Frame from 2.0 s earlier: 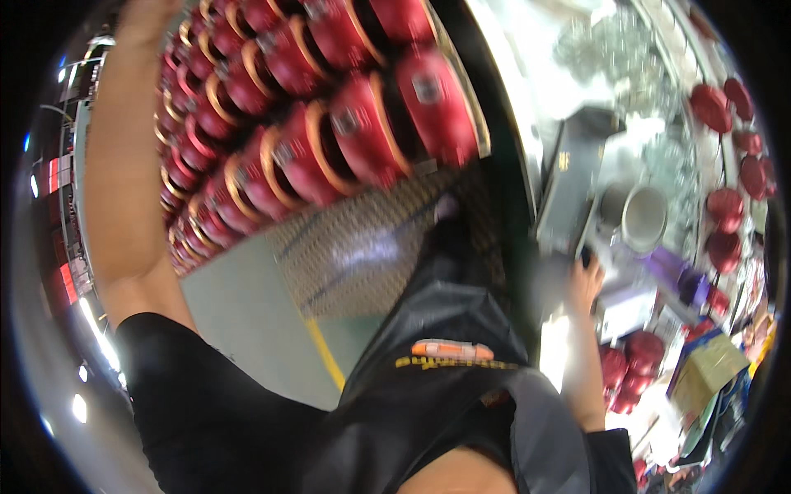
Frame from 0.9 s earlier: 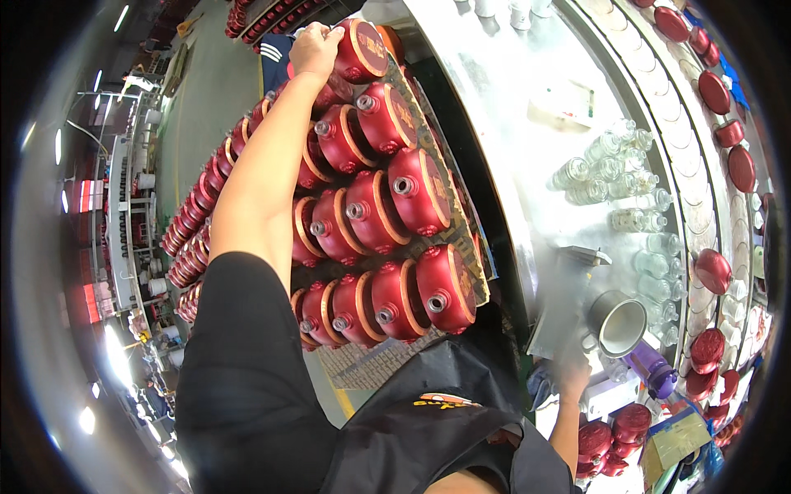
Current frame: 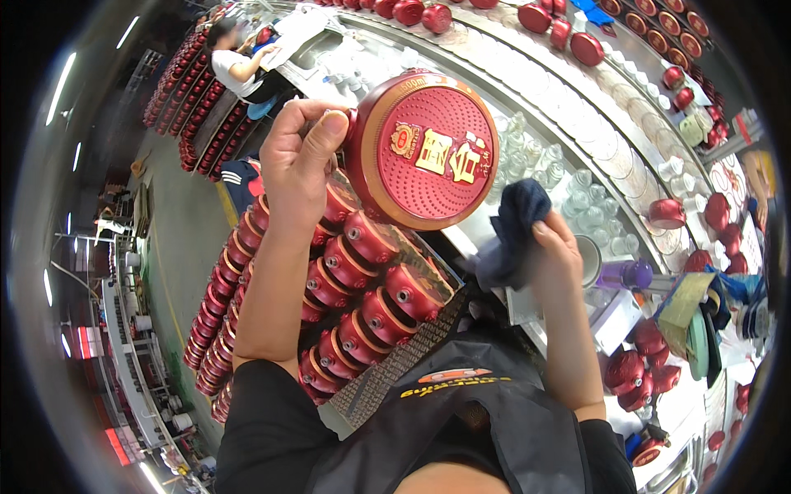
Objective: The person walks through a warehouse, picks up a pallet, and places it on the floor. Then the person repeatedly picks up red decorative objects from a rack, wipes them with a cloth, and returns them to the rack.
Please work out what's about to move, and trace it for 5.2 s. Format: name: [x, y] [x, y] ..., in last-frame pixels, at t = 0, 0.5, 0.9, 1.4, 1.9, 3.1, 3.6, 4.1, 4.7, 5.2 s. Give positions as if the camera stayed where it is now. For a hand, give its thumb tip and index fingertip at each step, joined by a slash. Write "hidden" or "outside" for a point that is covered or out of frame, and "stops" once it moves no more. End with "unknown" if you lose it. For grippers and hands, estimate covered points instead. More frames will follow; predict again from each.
round red bottle with gold trim: [420, 149] [468, 202] [454, 217] [431, 205] [315, 149] [306, 171] [304, 163] stops
round red bottle with gold trim: [332, 199] [332, 199] [332, 199] [332, 199] [332, 199] [332, 199] [333, 199] [330, 164] [423, 196] [429, 210]
dark blue cloth: [513, 232] [508, 247] [492, 253] [485, 245] [519, 245] [523, 254] [505, 248] [487, 212] [473, 217] [484, 225]
small white tissue: [251, 128] [290, 153] [346, 190] hidden hidden hidden [294, 193] [288, 167] [343, 188] [347, 199]
left hand: [338, 112]/[341, 113] [432, 204]/[411, 185] [429, 216]/[408, 202] [396, 199]/[382, 192] [276, 106]/[269, 111] [296, 153]/[286, 156] [326, 188]/[312, 191] [298, 167]/[292, 169] [388, 206]/[373, 192] [386, 213]/[376, 208]
right hand: [539, 227]/[525, 199] [515, 217]/[515, 187] [499, 212]/[490, 191] [487, 205]/[483, 196] [556, 213]/[550, 202] [557, 245]/[551, 236] [545, 228]/[534, 220] [506, 208]/[495, 196] [468, 195]/[457, 181] [479, 199]/[465, 195]

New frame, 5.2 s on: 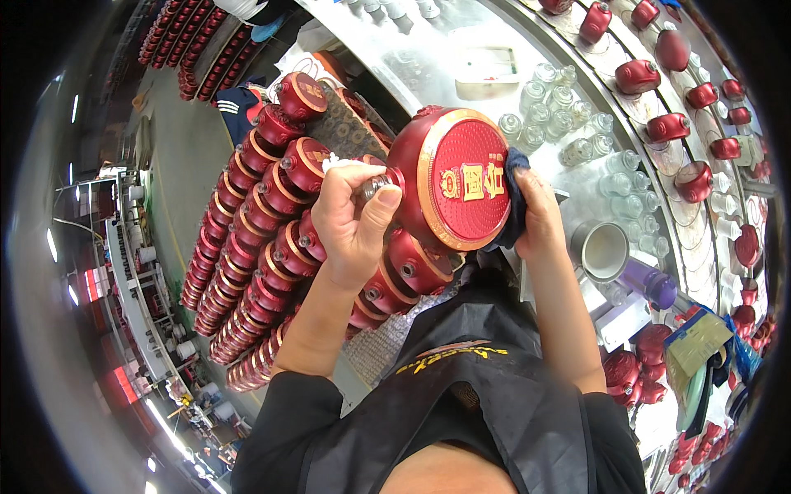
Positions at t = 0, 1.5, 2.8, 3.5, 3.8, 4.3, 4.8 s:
round red bottle with gold trim: [450, 179] [334, 137] stops
round red bottle with gold trim: [374, 186] [374, 186] [442, 234] [445, 240] [441, 236] [360, 172] [383, 190]
dark blue cloth: [514, 200] [543, 247] [501, 242] [512, 240] [508, 248] [542, 264] [536, 274]
small white tissue: [336, 163] hidden [350, 255] [334, 239] [330, 232] [334, 196] [337, 177]
left hand: [389, 186]/[377, 175] [327, 115]/[310, 119] [408, 282]/[392, 249] [382, 273]/[369, 241] [378, 263]/[365, 230] [336, 165]/[327, 160] [374, 185]/[362, 181]
right hand: [514, 169]/[497, 158] [582, 213]/[552, 200] [501, 222]/[480, 206] [521, 211]/[485, 209] [508, 221]/[484, 211] [578, 226]/[540, 217] [577, 240]/[544, 230]

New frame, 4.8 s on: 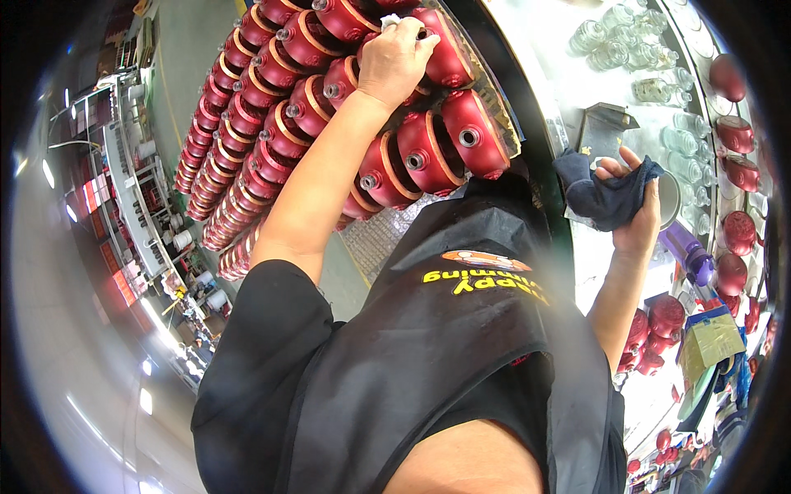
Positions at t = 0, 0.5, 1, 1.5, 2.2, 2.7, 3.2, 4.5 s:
round red bottle with gold trim: [476, 133] [478, 131] [481, 139] [510, 182] [501, 148] [483, 132] stops
round red bottle with gold trim: [428, 153] hidden hidden hidden hidden hidden [430, 151] [418, 237]
dark blue cloth: [603, 191] [599, 196] [565, 197] [566, 216] [559, 218] [568, 217] [568, 220] [482, 228]
small white tissue: [391, 21] [439, 108] [433, 124] [424, 163] [426, 119] [447, 111] [388, 149] [320, 250]
left hand: [438, 38]/[422, 31] [481, 142]/[468, 118] [468, 154]/[463, 134] [477, 222]/[470, 183] [470, 163]/[466, 136] [478, 144]/[472, 130] [430, 177]/[419, 149] [367, 281]/[348, 258]
right hand: [655, 175]/[620, 149] [645, 176]/[611, 153] [592, 177]/[568, 164] [566, 222]/[553, 169] [589, 193]/[567, 171] [602, 197]/[582, 179] [596, 203]/[576, 184] [474, 219]/[462, 199]

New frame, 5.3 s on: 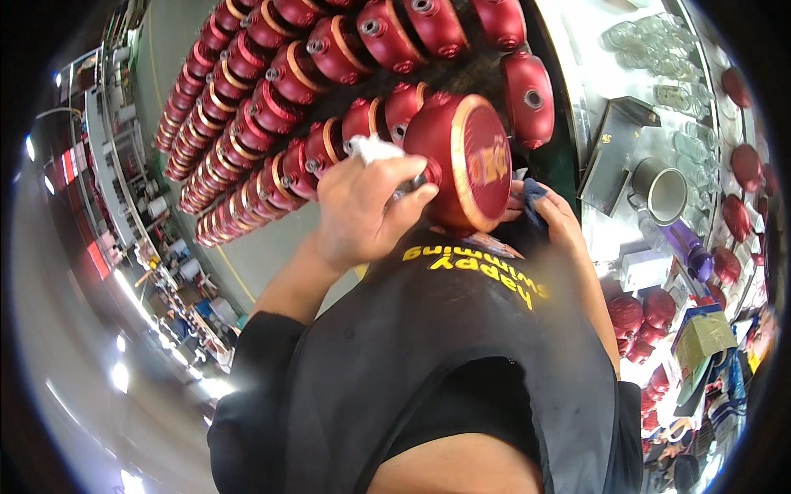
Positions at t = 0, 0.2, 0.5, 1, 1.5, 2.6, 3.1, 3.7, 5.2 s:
round red bottle with gold trim: [457, 163] [458, 131] [467, 111] stops
round red bottle with gold trim: [438, 23] [438, 23] [438, 23] [438, 23] [442, 17] [611, 161] [610, 168] outside [438, 12]
dark blue cloth: [533, 200] [540, 212] [539, 208] [537, 194] [539, 190] [647, 206] [640, 223] [642, 219] [648, 228]
small white tissue: [374, 149] [397, 113] [433, 90] [440, 85] outside [569, 70] [573, 51] hidden outside
left hand: [432, 189]/[421, 164] [448, 148]/[438, 132] [470, 122]/[463, 111] [479, 119]/[468, 98] [446, 7]/outside [611, 190]/[611, 123] [606, 148]/[597, 102] outside outside
right hand: [532, 191]/[512, 181] [545, 204]/[525, 193] [547, 206]/[527, 196] [550, 204]/[533, 194] [580, 216]/[552, 198] [655, 199]/[647, 152] [644, 217]/[641, 171] [696, 219]/[667, 175] [697, 227]/[669, 186]

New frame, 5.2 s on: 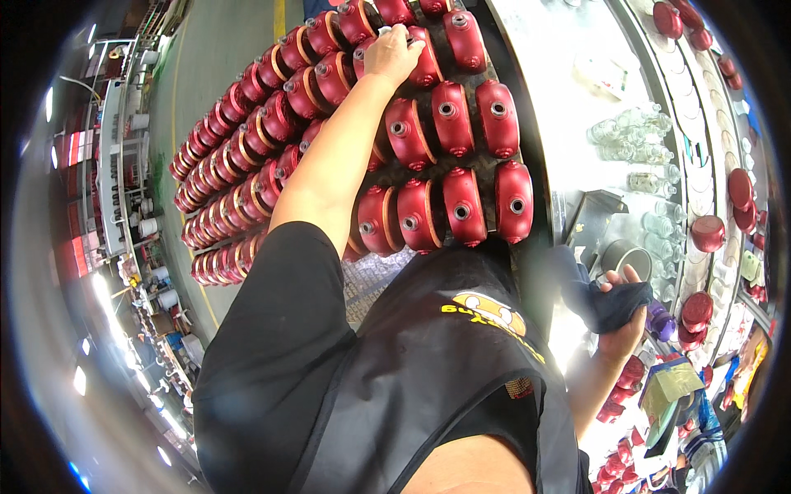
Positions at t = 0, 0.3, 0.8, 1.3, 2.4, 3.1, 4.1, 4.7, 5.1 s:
round red bottle with gold trim: [421, 57] [419, 51] [559, 102] [607, 231] [399, 32] [421, 53] stops
round red bottle with gold trim: [394, 10] [394, 10] [394, 10] [394, 10] [394, 10] [394, 10] outside [637, 130] [648, 249]
dark blue cloth: [606, 303] [610, 303] [628, 265] [630, 257] [631, 287] [623, 293] [628, 302] [640, 253] [648, 292]
small white tissue: [384, 31] [370, 25] [412, 6] [586, 171] hidden [386, 29] hidden hidden hidden
left hand: [422, 42]/[404, 37] [411, 35]/[394, 32] [472, 54]/[462, 37] [603, 238]/[603, 201] outside [421, 37]/[406, 35] outside [583, 49]/[577, 40] [671, 242]/[673, 225]
right hand: [648, 297]/[626, 267] [652, 306]/[628, 268] [647, 270]/[637, 210] [635, 244]/[636, 215] [677, 285]/[657, 248] [663, 284]/[646, 258] [665, 291]/[654, 267] [676, 266]/[664, 199] [671, 288]/[666, 232]

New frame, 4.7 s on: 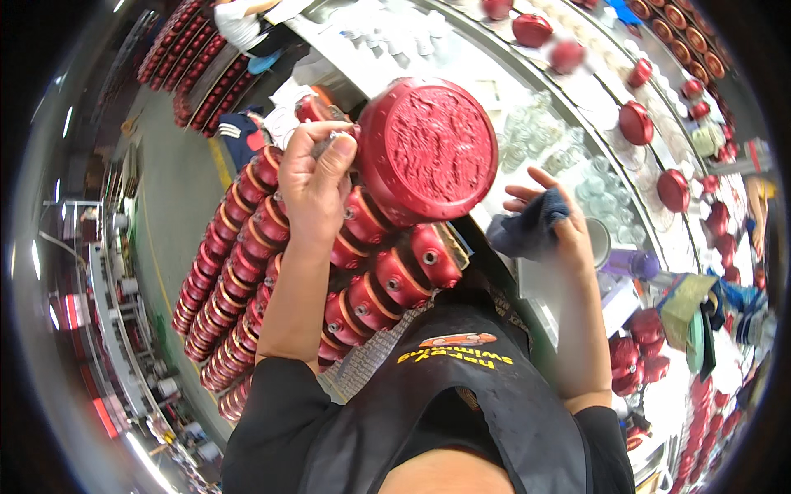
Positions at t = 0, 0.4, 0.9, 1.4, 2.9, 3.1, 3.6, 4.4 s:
round red bottle with gold trim: [426, 151] [534, 220] [545, 228] [530, 234] [269, 129] [281, 133] [290, 138] [284, 138]
round red bottle with gold trim: [271, 167] [271, 167] [271, 167] [271, 167] [271, 167] [268, 166] [260, 164] [246, 161]
dark blue cloth: [528, 227] [574, 250] [548, 292] [554, 294] [603, 265] [598, 279] [580, 267] [570, 267]
left hand: [347, 138]/[346, 131] [516, 202]/[512, 188] [553, 183]/[539, 179] [496, 179]/[499, 177] [247, 98]/[238, 106] [266, 106]/[255, 112] [285, 116]/[275, 118] [231, 153]/[227, 160]
right hand: [558, 213]/[530, 168] [589, 231]/[559, 191] [593, 244]/[559, 226] [578, 245]/[550, 240] [637, 227]/[605, 214] [631, 241]/[603, 227] [610, 230]/[583, 222] [602, 234]/[582, 218]

